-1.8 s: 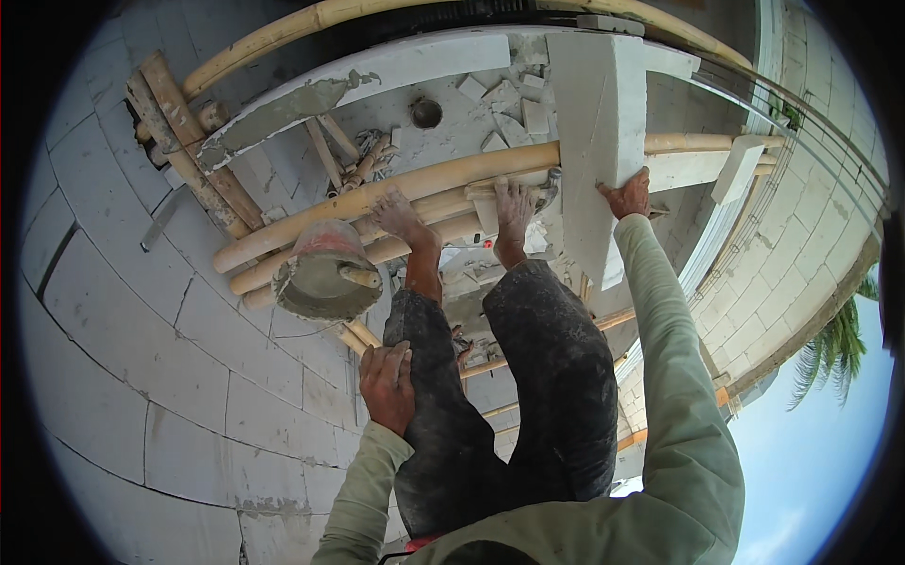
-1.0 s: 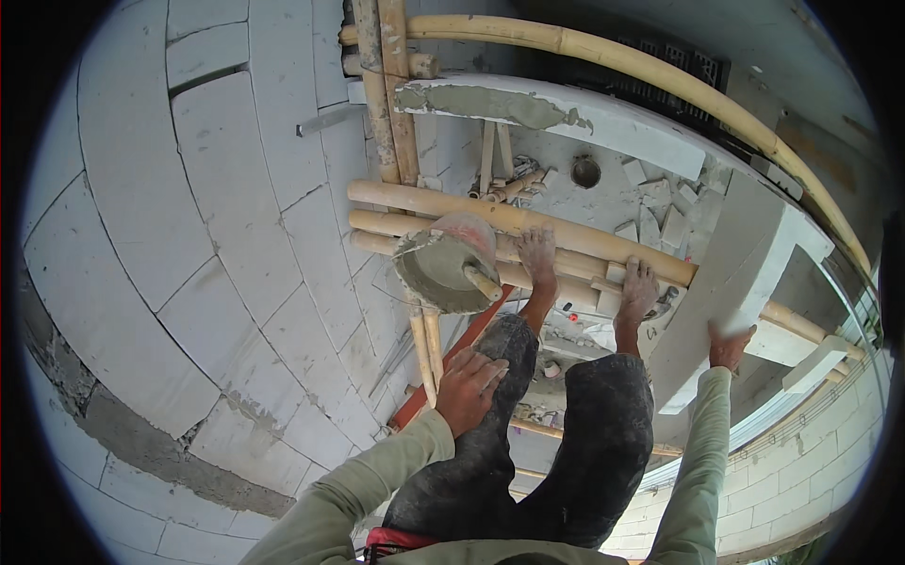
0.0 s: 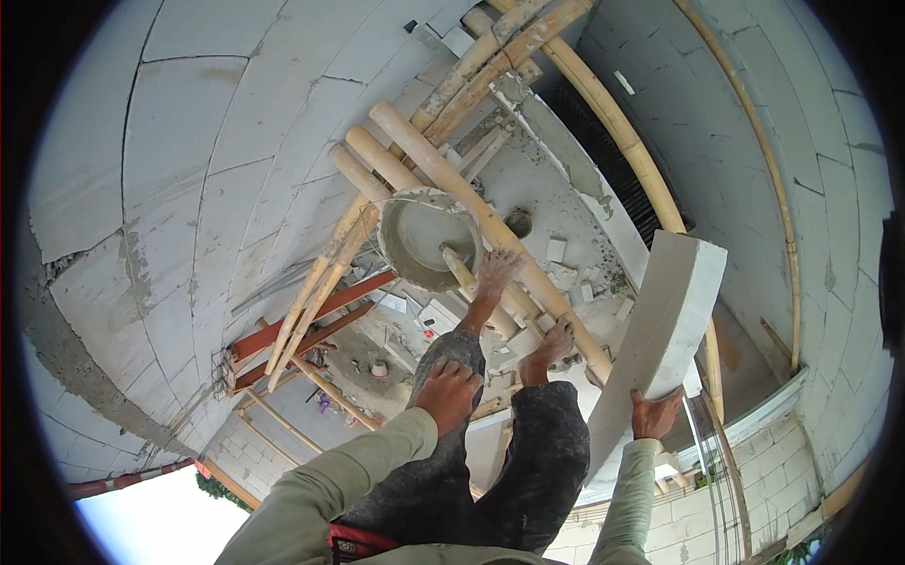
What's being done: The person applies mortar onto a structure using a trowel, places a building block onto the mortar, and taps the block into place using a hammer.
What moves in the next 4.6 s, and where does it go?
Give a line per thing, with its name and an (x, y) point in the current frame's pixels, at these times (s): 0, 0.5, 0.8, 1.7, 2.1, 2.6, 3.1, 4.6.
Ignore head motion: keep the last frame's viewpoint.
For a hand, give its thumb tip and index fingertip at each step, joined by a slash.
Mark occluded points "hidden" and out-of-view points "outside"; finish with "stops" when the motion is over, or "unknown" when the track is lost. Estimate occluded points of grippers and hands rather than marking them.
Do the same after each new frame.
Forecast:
large white concrete block: (659, 339) (589, 137) (548, 96) (539, 95) (522, 81) (528, 82) (521, 81) (518, 90)
left hand: (467, 390)/(475, 379) (473, 392)/(476, 381) (468, 391)/(471, 380) (464, 385)/(466, 372) (463, 383)/(464, 369) (457, 376)/(464, 365) (450, 364)/(453, 354) (560, 253)/(562, 246)
right hand: (636, 389)/(682, 378) (604, 185)/(642, 143) (559, 120)/(590, 78) (551, 115)/(578, 70) (535, 98)/(557, 54) (531, 97)/(554, 55) (523, 89)/(549, 52) (499, 67)/(530, 41)

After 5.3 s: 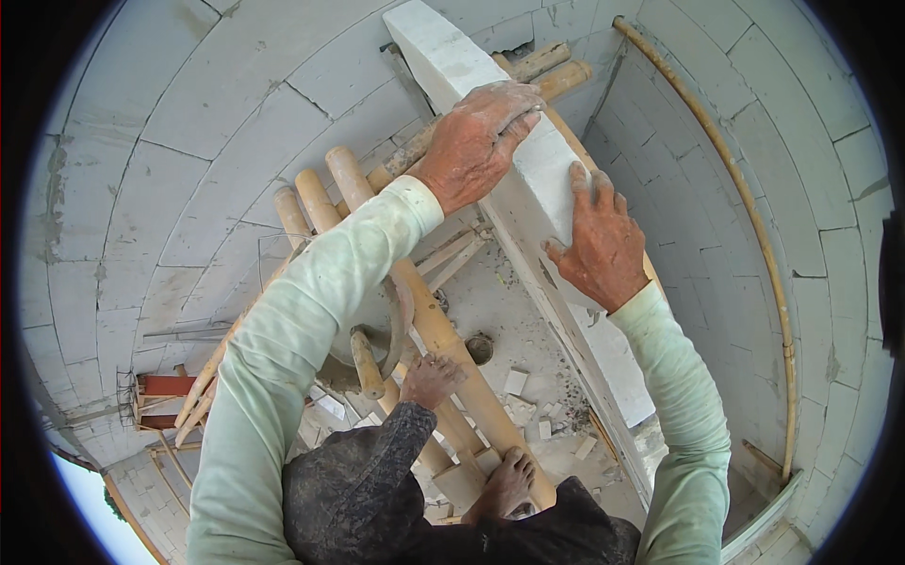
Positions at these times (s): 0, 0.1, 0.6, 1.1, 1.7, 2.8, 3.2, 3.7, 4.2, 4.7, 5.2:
large white concrete block: (520, 153) (519, 154) (537, 167) (526, 161) (515, 150) (554, 161) (558, 163) (562, 165) (527, 147) (508, 148) (531, 180)
thin metal nail: hidden hidden (577, 73) (552, 71) (539, 58) hidden hidden hidden hidden (406, 92) (607, 178)
left hand: (536, 121)/(536, 103) (566, 119)/(564, 100) (571, 96)/(576, 81) (548, 87)/(560, 71) (543, 90)/(531, 84) (451, 126)/(452, 116) (443, 138)/(448, 129) (442, 142)/(448, 133) (437, 111)/(447, 102) (398, 66)/(409, 66) (601, 180)/(596, 166)
right hand: (554, 246)/(582, 167) (562, 259)/(593, 183) (582, 260)/(596, 181) (585, 263)/(595, 187) (581, 273)/(597, 190) (572, 250)/(585, 198) (564, 247)/(574, 202) (562, 245)/(575, 203) (567, 259)/(578, 189) (567, 267)/(588, 188) (664, 354)/(701, 324)

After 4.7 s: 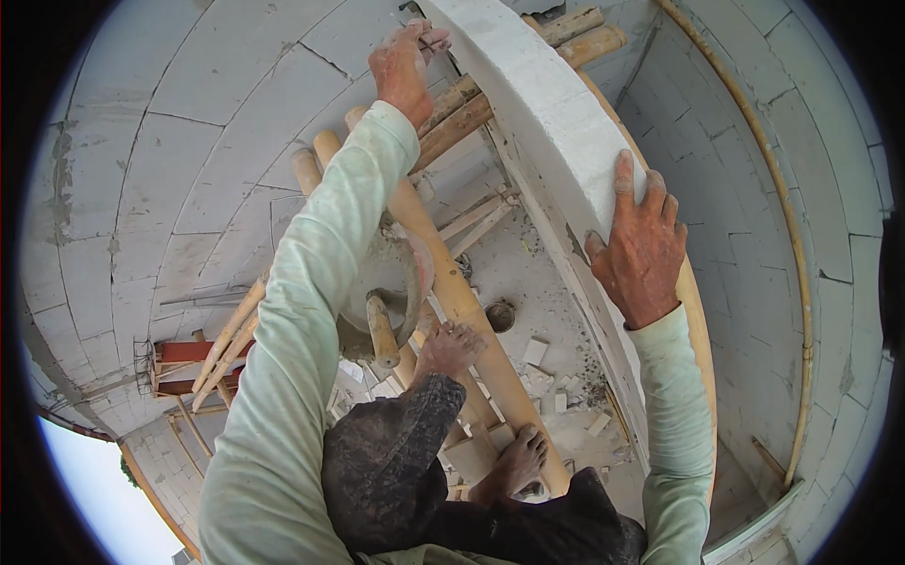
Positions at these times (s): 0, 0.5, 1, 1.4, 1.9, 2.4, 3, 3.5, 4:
large white concrete block: (540, 106) (565, 140) (556, 150) (556, 156) (575, 166) (582, 157) (607, 187) (624, 197) (625, 193)
claw hammer with wooden handle: hidden hidden (510, 490) (504, 491) (524, 493) (584, 464) (656, 418) (649, 393) (650, 387)
thin metal nail: (428, 45) (648, 145) (637, 126) (627, 110) (615, 92) (635, 135) hidden hidden hidden
left hand: (419, 19)/(432, 19) (641, 147)/(635, 131) (592, 81)/(587, 70) (586, 85)/(581, 88) (617, 113)/(603, 112) (629, 138)/(625, 131) (632, 139)/(621, 130) (465, 335)/(462, 326) (469, 334)/(471, 327)
right hand: (600, 238)/(627, 154) (694, 342)/(734, 314) (518, 508)/(510, 513) (500, 486)/(483, 483) (503, 437)/(510, 429) (512, 440)/(522, 430) (675, 400)/(689, 382) (657, 365)/(669, 344) (653, 364)/(676, 335)

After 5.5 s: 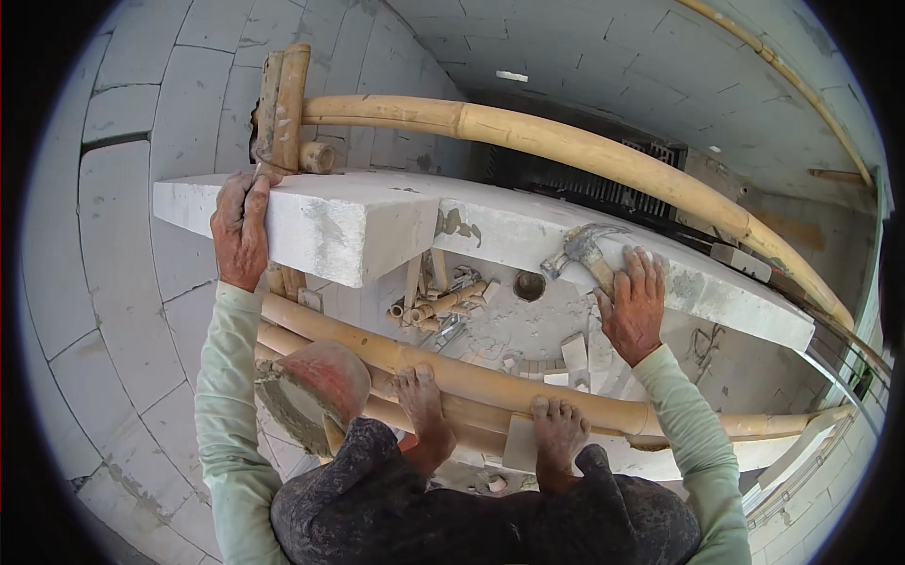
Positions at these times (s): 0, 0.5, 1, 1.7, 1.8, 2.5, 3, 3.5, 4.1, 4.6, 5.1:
large white concrete block: (290, 219) (293, 214) (293, 213) (290, 216) (286, 216) (257, 218) (253, 212) (255, 210) (274, 201) (293, 198) (278, 201)
claw hammer with wooden handle: (600, 271) (596, 274) (596, 275) (594, 272) (591, 270) (614, 275) (623, 267) (611, 267) (437, 194) (332, 209) (306, 232)
thin metal nail: (257, 171) (247, 186) (247, 188) (247, 186) (243, 186) (275, 167) (286, 152) (286, 148) (283, 143) stops
left hand: (258, 180)/(266, 177) (251, 190)/(260, 188) (251, 190)/(261, 189) (253, 189)/(260, 187) (251, 188)/(257, 187) (271, 175)/(272, 172) (283, 164)/(283, 157) (284, 159)/(283, 151) (278, 158)/(277, 148) (274, 163)/(273, 156) (280, 159)/(280, 147)
right hand: (604, 290)/(619, 273) (602, 296)/(616, 281) (604, 297)/(617, 281) (605, 296)/(616, 279) (603, 295)/(614, 275) (618, 301)/(632, 270) (626, 291)/(634, 263) (610, 300)/(611, 286) (506, 259)/(420, 171) (419, 235)/(294, 201) (394, 258)/(251, 241)

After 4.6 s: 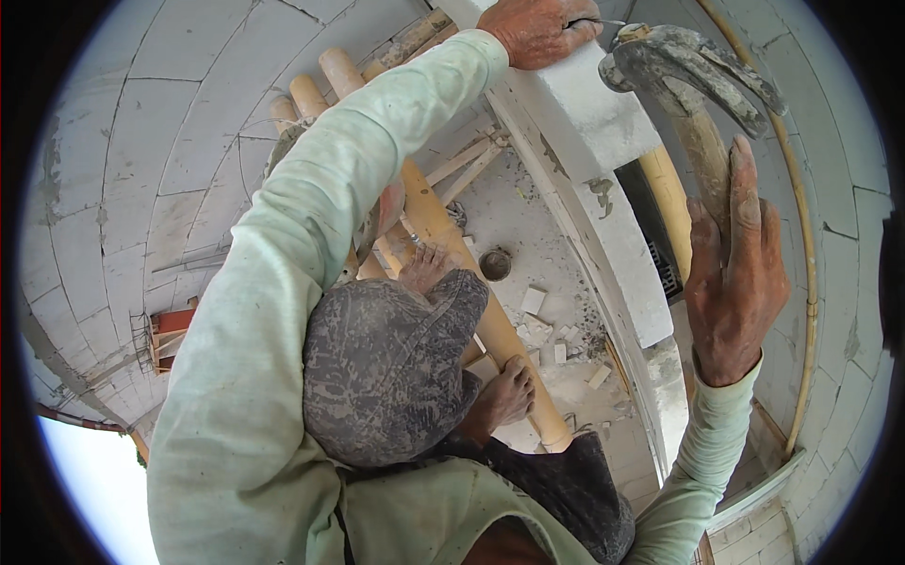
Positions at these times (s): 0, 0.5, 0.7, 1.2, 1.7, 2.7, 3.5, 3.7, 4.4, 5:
large white concrete block: (559, 56) (536, 42) (531, 42) (526, 41) (513, 33) (539, 30) (507, 38) (511, 40) (495, 44) (493, 40)
claw hammer with wooden handle: (704, 153) (713, 154) (664, 154) (686, 140) (666, 146) (664, 315) (635, 312) (640, 312) (561, 233) (570, 230)
thin metal nail: (600, 21) (593, 22) (605, 31) (590, 28) (597, 28) (612, 30) (575, 24) (584, 23) (559, 9) (557, 6)
left hand: (590, 29)/(585, 22) (590, 31)/(586, 22) (597, 34)/(591, 26) (590, 34)/(586, 21) (578, 33)/(579, 19) (601, 36)/(596, 30) (583, 28)/(576, 14) (583, 26)/(577, 19) (557, 14)/(551, 13) (557, 13)/(550, 10)
right hand: (702, 213)/(731, 143) (693, 208)/(736, 138) (683, 213)/(691, 141) (696, 204)/(723, 129) (670, 207)/(693, 132) (637, 329)/(654, 313) (614, 321)/(634, 305) (619, 311)/(630, 299) (532, 231)/(549, 233) (541, 226)/(554, 228)

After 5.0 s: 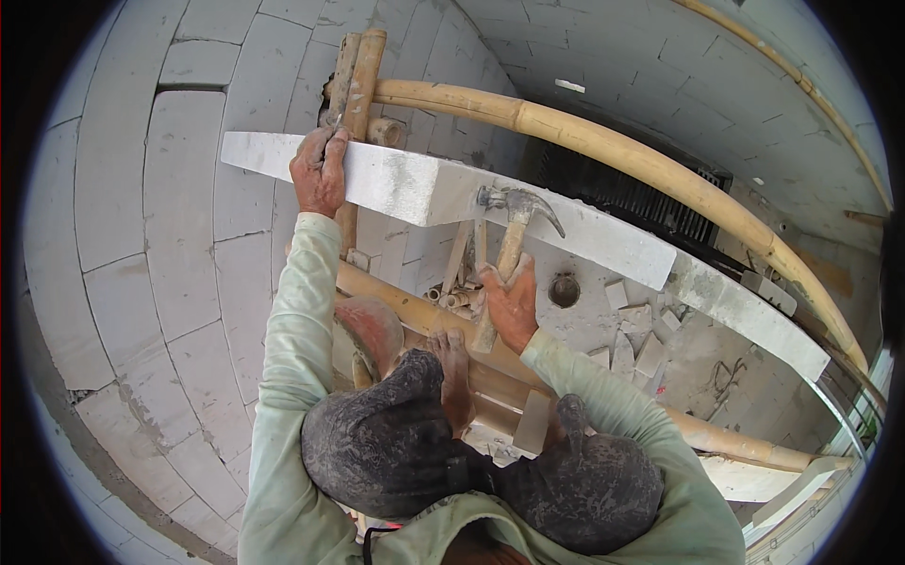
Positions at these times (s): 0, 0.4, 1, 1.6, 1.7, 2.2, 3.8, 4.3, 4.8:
large white concrete block: (346, 172) (345, 170) (355, 154) (358, 151) (347, 139) stops
claw hammer with wooden handle: (511, 249) (556, 262) (593, 256) (667, 293) (689, 291) (649, 109) (217, 152) (228, 147) (242, 153)
thin metal nail: (337, 127) (327, 133) (320, 116) (244, 139) (236, 143) (204, 156) (229, 124) (235, 125) (241, 126)
left hand: (338, 133)/(338, 132) (338, 131)/(336, 128) (327, 117)/(332, 113) (227, 162)/(242, 144) (207, 174)/(227, 156) (204, 154)/(209, 148) (232, 128)/(231, 121) (232, 132)/(235, 124) (238, 133)/(240, 126)
right hand: (479, 268)/(502, 256) (532, 279)/(549, 268) (570, 271)/(589, 260) (643, 309)/(664, 285) (667, 308)/(686, 285) (635, 179)/(657, 139) (224, 172)/(223, 150) (236, 172)/(235, 148) (243, 173)/(246, 150)

